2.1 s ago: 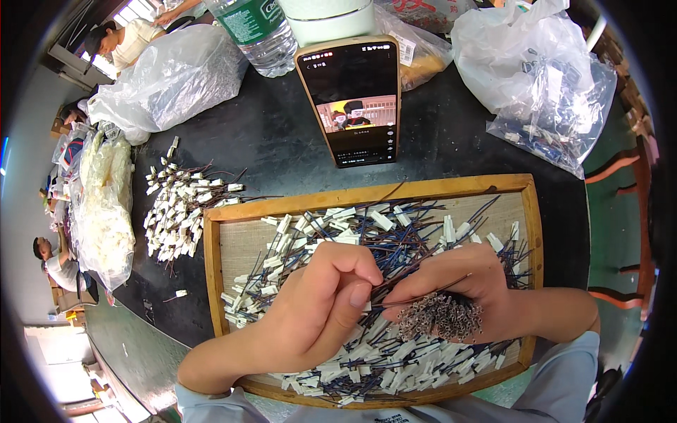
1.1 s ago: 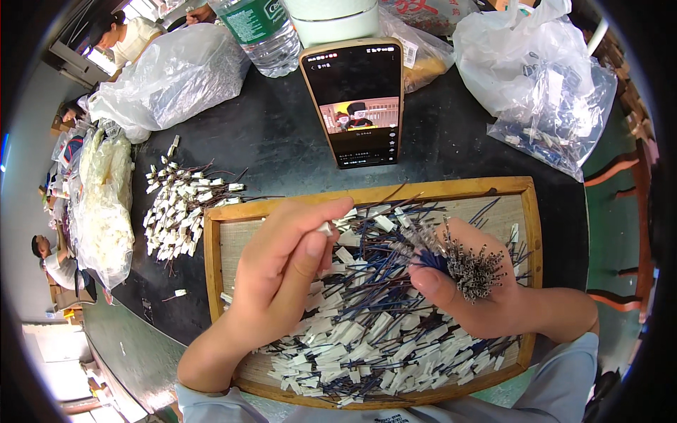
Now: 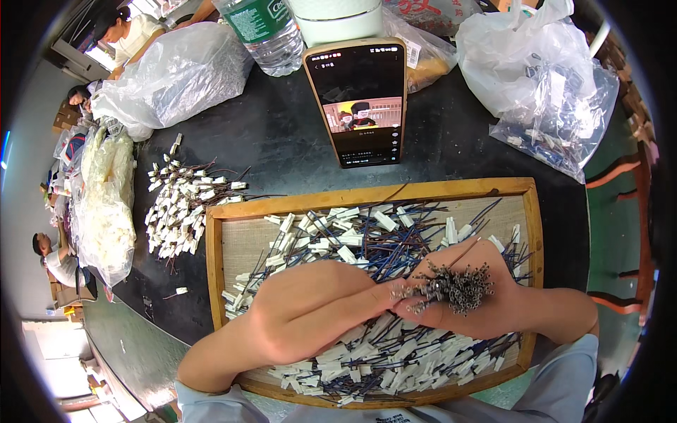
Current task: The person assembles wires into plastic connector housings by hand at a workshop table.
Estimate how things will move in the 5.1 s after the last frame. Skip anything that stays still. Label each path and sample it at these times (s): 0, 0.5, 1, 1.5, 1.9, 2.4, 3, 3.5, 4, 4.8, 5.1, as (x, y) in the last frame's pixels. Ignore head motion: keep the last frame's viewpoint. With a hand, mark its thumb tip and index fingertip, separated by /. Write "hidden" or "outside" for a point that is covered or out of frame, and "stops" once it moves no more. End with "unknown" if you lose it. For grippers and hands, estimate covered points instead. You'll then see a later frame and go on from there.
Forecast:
bundle of blue wires with metal terminals: (455, 288) (465, 278) (472, 244) (459, 242) (450, 248) (443, 255) stops
bunch of white connectors with brown wires: hidden hidden hidden hidden (218, 177) (222, 157) (225, 161) (181, 142) (211, 166) (189, 166) (204, 161)
white connector with brown wire: (331, 290) (308, 294) hidden hidden hidden hidden hidden hidden hidden hidden hidden
left hand: (371, 309)/(392, 287) (304, 311)/(320, 284) (243, 175)/(248, 167) (207, 167)/(210, 159) (212, 191)/(212, 183) (208, 166)/(222, 156) (231, 168)/(223, 155) (194, 157)/(185, 166) (214, 174)/(210, 163) (191, 173)/(193, 162) (205, 165)/(201, 157)
right hand: (412, 315)/(404, 304) (409, 298)/(409, 277) (418, 259)/(438, 280) (413, 255)/(420, 271) (405, 271)/(419, 279) (403, 282)/(407, 279) (403, 281)/(409, 279) (404, 278)/(410, 280) (404, 277)/(409, 279) (403, 278)/(417, 283) (404, 278)/(418, 283)

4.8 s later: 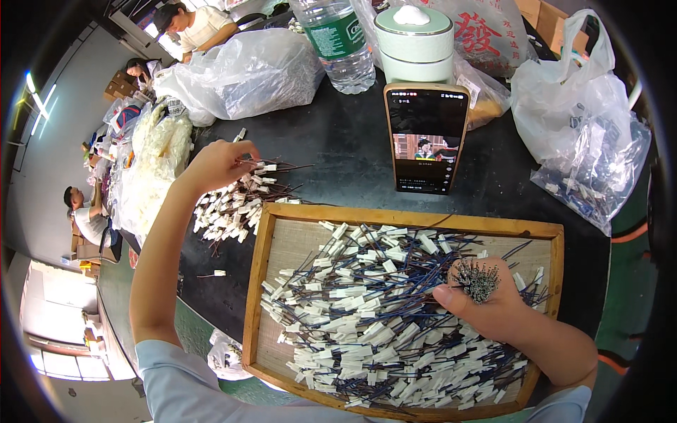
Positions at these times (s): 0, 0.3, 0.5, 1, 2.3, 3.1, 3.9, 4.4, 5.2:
bunch of white connectors with brown wires: (250, 161) (265, 159) (265, 150) (266, 136) (247, 133) (288, 128) (273, 137) (278, 163) (233, 156)
left hand: (251, 167)/(255, 158) (266, 163)/(263, 155) (266, 153)/(255, 149) (270, 145)/(266, 147) (253, 145)/(242, 147) (290, 137)/(280, 134) (270, 142)/(263, 138) (274, 170)/(270, 161) (226, 137)/(234, 138)
right hand: (435, 296)/(445, 303) (436, 297)/(446, 303) (435, 297)/(444, 303) (435, 298)/(441, 301) (436, 298)/(441, 300) (435, 297)/(441, 302) (433, 296)/(436, 297) (433, 298)/(430, 290) (433, 298)/(430, 294)

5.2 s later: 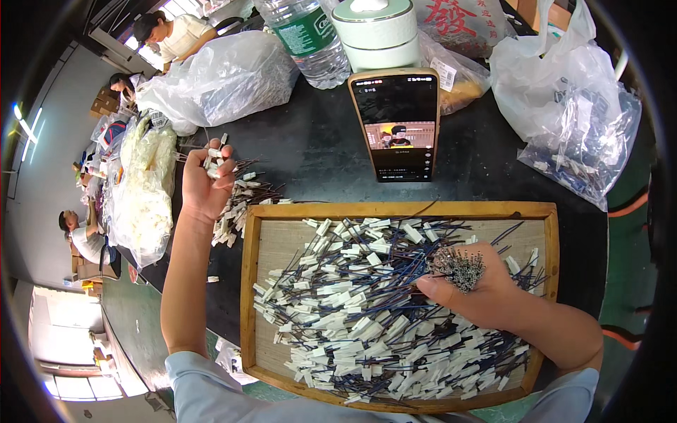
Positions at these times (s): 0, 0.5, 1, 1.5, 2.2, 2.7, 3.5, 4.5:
bunch of white connectors with brown wires: (215, 162) (207, 156) (253, 170) (269, 147) (268, 153) (264, 184) (293, 183) (289, 132)
left hand: (207, 144)/(215, 144) (213, 141)/(207, 163) (257, 174)/(254, 166) (268, 157)/(274, 150) (268, 168)/(265, 176) (266, 196)/(266, 184) (295, 199)/(298, 189) (291, 149)/(281, 143)
right hand: (421, 289)/(419, 285) (423, 288)/(433, 291) (425, 286)/(432, 290) (423, 288)/(430, 290) (423, 288)/(429, 289) (422, 289)/(432, 292) (422, 289)/(432, 293) (420, 290)/(424, 288)

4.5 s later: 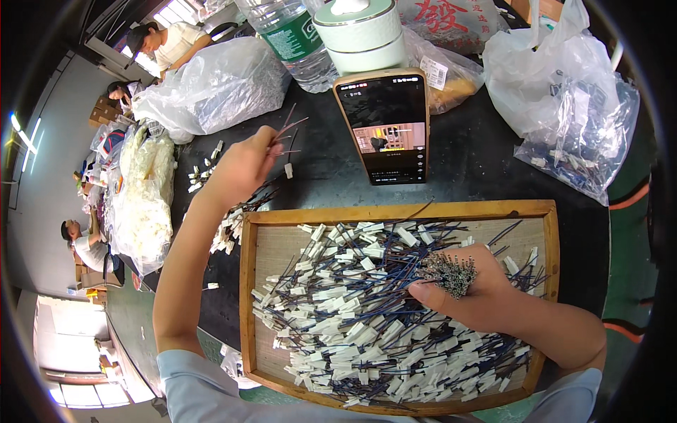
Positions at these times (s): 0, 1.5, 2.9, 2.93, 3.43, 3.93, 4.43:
bunch of white connectors with brown wires: (280, 137) (198, 173) (258, 141) (258, 140) (237, 153) (223, 171) (206, 192)
left hand: (283, 155)/(273, 150) (181, 152)/(189, 154) (261, 149)/(254, 161) (262, 147)/(255, 162) (249, 145)/(242, 164) (224, 154)/(236, 165) (197, 168)/(205, 168)

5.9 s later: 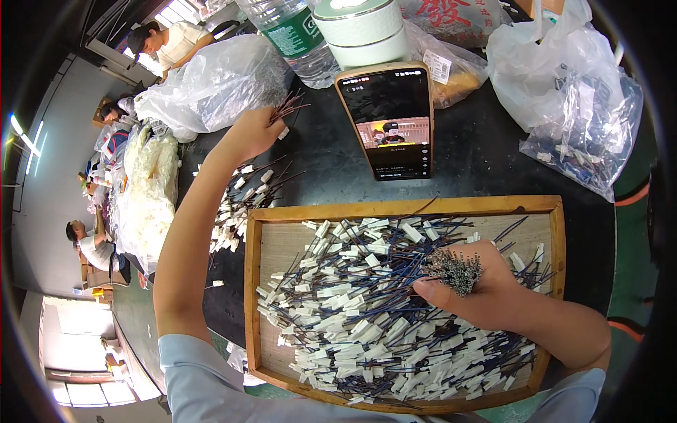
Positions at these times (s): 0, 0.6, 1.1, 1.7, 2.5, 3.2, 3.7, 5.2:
bundle of blue wires with metal terminals: (454, 271) (450, 272) (458, 268) (460, 267) (468, 249) (495, 291) (501, 292) (454, 274)
bunch of white connectors with brown wires: (280, 114) (274, 116) (233, 154) (217, 184) (225, 243) (335, 261) (325, 262) (309, 218)
white connector with brown wire: hidden hidden hidden hidden hidden (389, 271) (381, 282) hidden
left hand: (279, 122)/(273, 121) (285, 120)/(279, 119) (246, 139)/(242, 157) (224, 160)/(228, 174) (229, 219)/(246, 208) (388, 263)/(394, 267) (371, 270)/(404, 263) (300, 182)/(316, 190)
right hand: (419, 290)/(423, 288) (417, 292)/(424, 289) (419, 290)/(426, 289) (421, 289)/(428, 289) (433, 271)/(436, 264) (438, 298)/(444, 274) (436, 299)/(449, 275) (417, 298)/(423, 286)

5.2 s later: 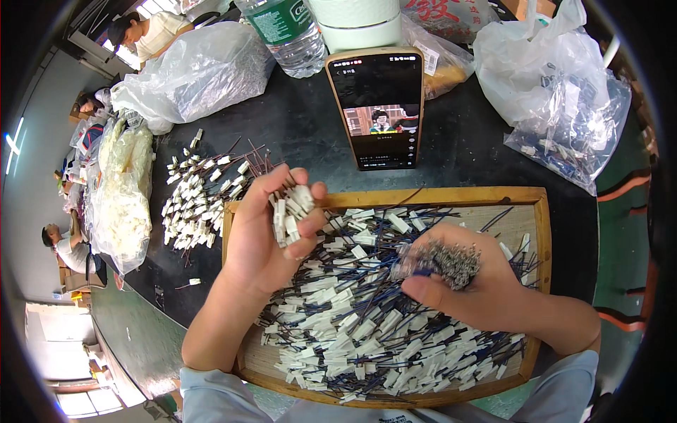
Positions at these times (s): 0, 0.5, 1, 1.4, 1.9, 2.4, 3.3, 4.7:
bundle of blue wires with metal terminals: (444, 264) (462, 245) (483, 284) (477, 296) (453, 318) (496, 251) (521, 223) (470, 325)
bunch of white connectors with brown wires: (290, 209) (296, 216) (327, 266) (340, 276) (366, 296) (309, 247) (307, 222) (389, 306)
white connector with brown wire: hidden hidden (354, 305) (356, 322) (368, 346) (373, 295) hidden hidden
left hand: (280, 171)/(296, 180) (312, 198)/(331, 197) (361, 276)/(370, 267) (370, 296)/(376, 283) (391, 326)/(387, 307) (336, 228)/(358, 241) (320, 204)/(337, 212) (388, 323)/(397, 282)
right hand: (408, 290)/(412, 278) (431, 255)/(424, 253) (419, 308)/(421, 285) (419, 319)/(415, 295) (414, 334)/(406, 314) (432, 272)/(436, 265) (478, 251)/(470, 234) (425, 324)/(424, 293)

